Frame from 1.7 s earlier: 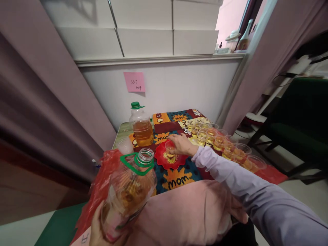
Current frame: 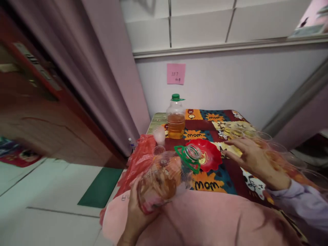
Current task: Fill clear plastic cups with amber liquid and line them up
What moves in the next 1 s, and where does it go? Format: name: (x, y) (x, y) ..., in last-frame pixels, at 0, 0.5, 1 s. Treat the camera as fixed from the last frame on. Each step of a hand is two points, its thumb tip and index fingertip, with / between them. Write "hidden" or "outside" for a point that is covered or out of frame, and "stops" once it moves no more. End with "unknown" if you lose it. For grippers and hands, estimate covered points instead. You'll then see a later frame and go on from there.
clear plastic cup: (160, 152) (177, 149) (194, 146)

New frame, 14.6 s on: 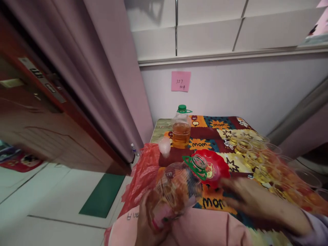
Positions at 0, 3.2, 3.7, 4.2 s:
large plastic bottle with pink label and green handle: (174, 193) (173, 187) (156, 174) (149, 190)
left hand: (167, 218)/(148, 192) (162, 211)/(144, 185) (163, 209)/(131, 185) (147, 215)/(114, 192)
right hand: (224, 199)/(219, 192) (204, 173)/(190, 158) unknown

